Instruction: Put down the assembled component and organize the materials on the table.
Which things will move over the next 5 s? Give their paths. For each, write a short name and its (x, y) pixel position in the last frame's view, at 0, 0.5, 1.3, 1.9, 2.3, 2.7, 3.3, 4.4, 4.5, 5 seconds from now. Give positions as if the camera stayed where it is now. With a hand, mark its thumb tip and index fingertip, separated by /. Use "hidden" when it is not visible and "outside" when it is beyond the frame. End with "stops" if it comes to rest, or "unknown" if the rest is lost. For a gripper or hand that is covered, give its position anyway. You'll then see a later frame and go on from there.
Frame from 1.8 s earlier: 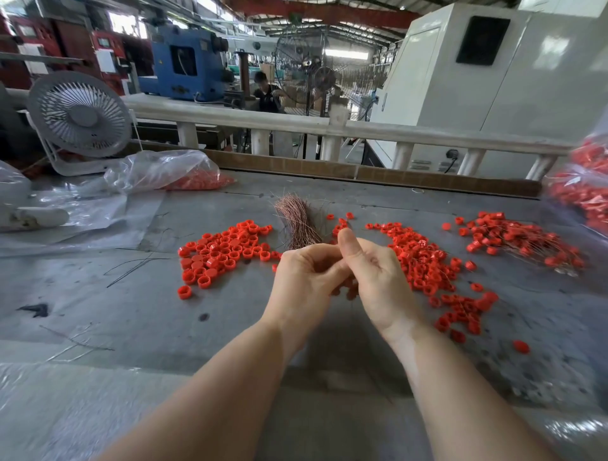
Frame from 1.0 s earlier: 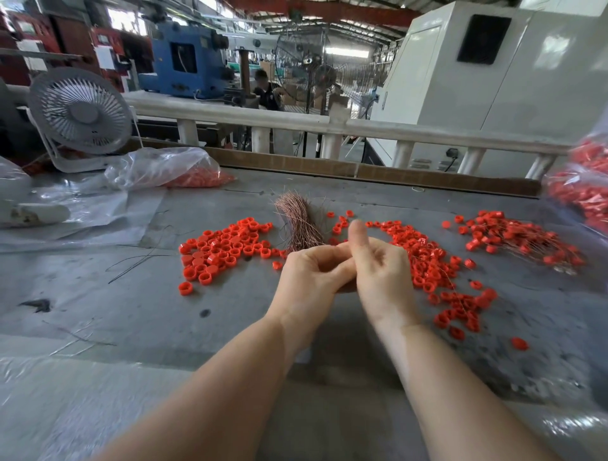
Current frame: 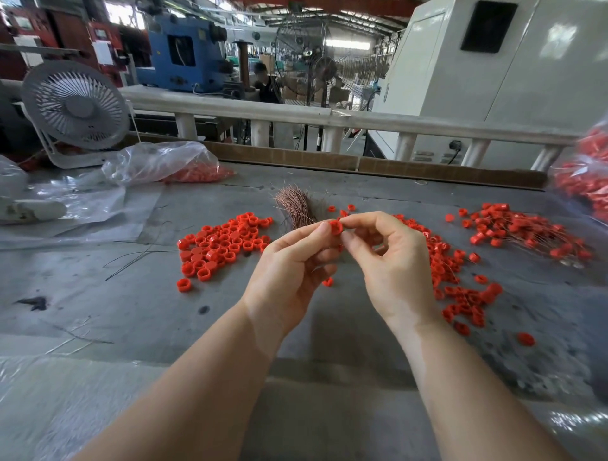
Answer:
red plastic seal with attached copper wire: (335, 227) (340, 223) (338, 224) (319, 225) (321, 227) (344, 221) hidden hidden hidden hidden
left hand: (335, 228)/(350, 225) (340, 232)/(349, 225) (339, 230)/(344, 223) (317, 222)/(316, 226) (319, 224)/(321, 228) (320, 229)/(320, 229) (325, 266)/(333, 261) (278, 261)/(286, 223) (278, 260)/(286, 229) (289, 252)/(287, 234)
right hand: (340, 230)/(337, 222) (346, 225)/(336, 223) (342, 224)/(333, 231) (327, 242)/(321, 246) (325, 246)/(326, 250) (353, 237)/(352, 244) (451, 245)/(439, 234) (361, 260)/(348, 239) (357, 261)/(344, 243) (353, 264)/(337, 249)

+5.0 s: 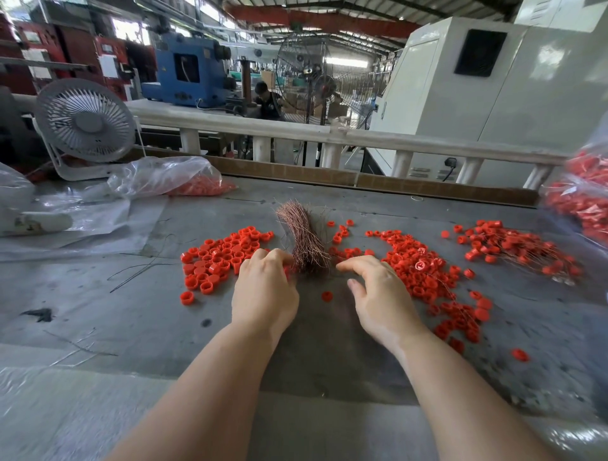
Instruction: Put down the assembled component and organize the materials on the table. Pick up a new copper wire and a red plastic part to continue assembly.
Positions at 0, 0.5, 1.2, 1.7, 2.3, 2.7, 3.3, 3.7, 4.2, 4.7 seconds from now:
thin copper wire: hidden hidden hidden (326, 262) (334, 262) (337, 272) (346, 257) (345, 259) (348, 255) (349, 254)
left hand: (290, 267)/(287, 249) (292, 271)/(290, 250) (297, 267)/(306, 249) (320, 250)/(334, 267) (330, 262)/(335, 266) (354, 284)/(360, 294) (336, 261)/(341, 269) (336, 263)/(338, 269) (327, 255)/(324, 259) (323, 251)/(325, 256)
right hand: (351, 279)/(336, 265) (349, 278)/(337, 257) (344, 270)/(335, 248) (335, 266)/(326, 267) (336, 260)/(334, 273) (335, 259)/(331, 271) (358, 242)/(350, 243) (350, 245)/(343, 247) (356, 244)/(348, 243) (357, 244)/(350, 243)

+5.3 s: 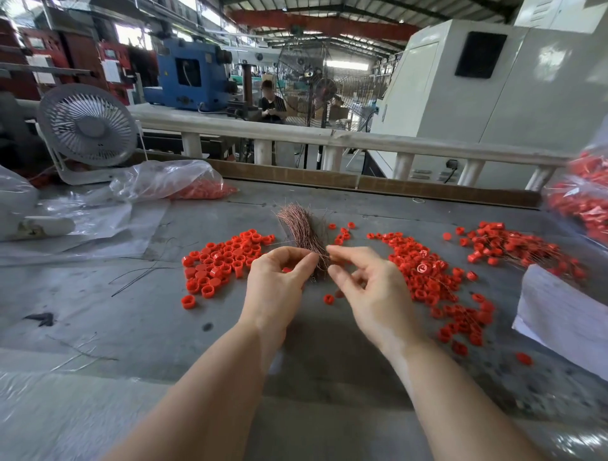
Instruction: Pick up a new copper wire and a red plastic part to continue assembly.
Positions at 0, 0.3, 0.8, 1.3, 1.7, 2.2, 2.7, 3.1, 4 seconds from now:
thin copper wire: (324, 257) (330, 264) (335, 264) (327, 264) (329, 264) (327, 263) (329, 262) (326, 265) (337, 264)
left hand: (315, 252)/(318, 257) (304, 248)/(308, 255) (303, 259)/(310, 256) (323, 258)/(327, 265) (322, 257)/(324, 264) (319, 254)/(319, 260) (321, 254)/(321, 260) (318, 254)/(319, 262) (303, 274)/(306, 267)
right hand: (328, 266)/(322, 248) (338, 268)/(332, 267) (342, 266)/(337, 265) (329, 269)/(323, 267) (332, 265)/(330, 271) (331, 268)/(325, 269) (333, 267)/(331, 272) (329, 265)/(330, 274) (341, 263)/(336, 269)

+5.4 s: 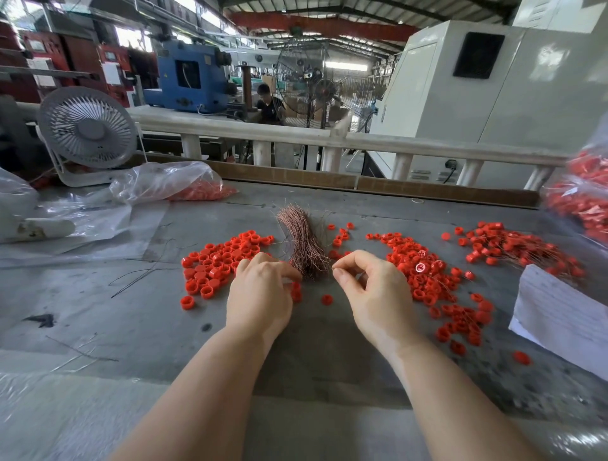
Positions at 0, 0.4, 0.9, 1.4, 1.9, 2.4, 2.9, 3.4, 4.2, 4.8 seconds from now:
thin copper wire: (333, 268) (336, 265) (338, 258) stops
hollow red plastic cap: hidden (291, 275) (324, 259) (320, 253) (327, 259) (322, 254) (324, 254) stops
left hand: (285, 273)/(300, 264) (306, 269)/(310, 265) (327, 271)/(323, 240) (324, 264)/(319, 237) (331, 268)/(339, 244) (326, 266)/(329, 245) (328, 265)/(332, 243) (317, 254)/(330, 242) (319, 261)/(331, 245) (322, 261)/(335, 244)
right hand: (335, 267)/(331, 272) (338, 265)/(335, 271) (343, 258)/(337, 261) (339, 254)/(332, 254) (339, 257)/(331, 256) (340, 255)/(333, 255) (333, 258)/(330, 261) (336, 258)/(333, 262) (335, 258)/(332, 259) (333, 253)/(330, 257)

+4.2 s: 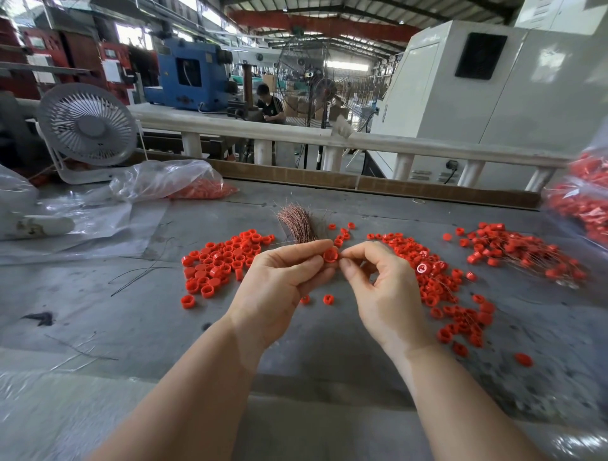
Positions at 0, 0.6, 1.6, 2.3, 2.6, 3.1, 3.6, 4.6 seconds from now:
thin copper wire: (340, 257) (340, 256) (342, 252) (341, 252) (340, 253) (341, 253) (339, 253) (322, 248)
hollow red plastic cap: (330, 255) (332, 252) (333, 250) (331, 250) (330, 250) (330, 251) (325, 247) (312, 243)
left hand: (323, 261)/(335, 244) (326, 260)/(339, 244) (328, 261)/(341, 240) (326, 260)/(339, 244) (326, 259)/(339, 245) (327, 259)/(340, 244) (325, 255)/(337, 241) (311, 248)/(319, 236)
right hand: (338, 258)/(335, 259) (336, 253)/(334, 257) (337, 252)/(333, 258) (340, 252)/(337, 256) (336, 254)/(333, 259) (338, 257)/(336, 261) (337, 254)/(336, 263) (326, 293)/(325, 289)

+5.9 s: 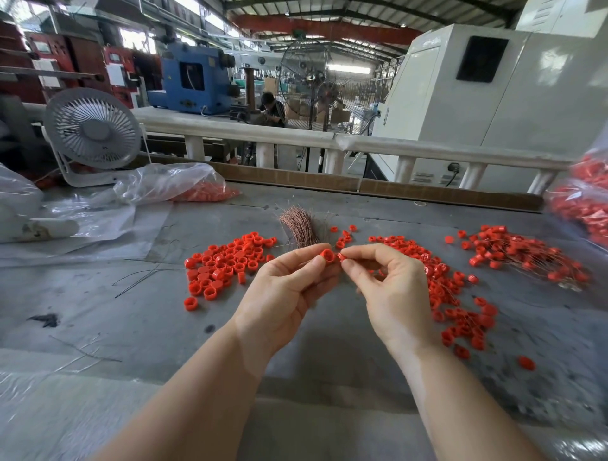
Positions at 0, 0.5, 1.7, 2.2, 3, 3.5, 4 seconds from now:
left hand: (324, 259)/(333, 248) (326, 259)/(335, 247) (332, 262)/(341, 250) (333, 263)/(343, 252) (327, 265)/(342, 252) (335, 266)/(344, 254) (332, 267)/(341, 252)

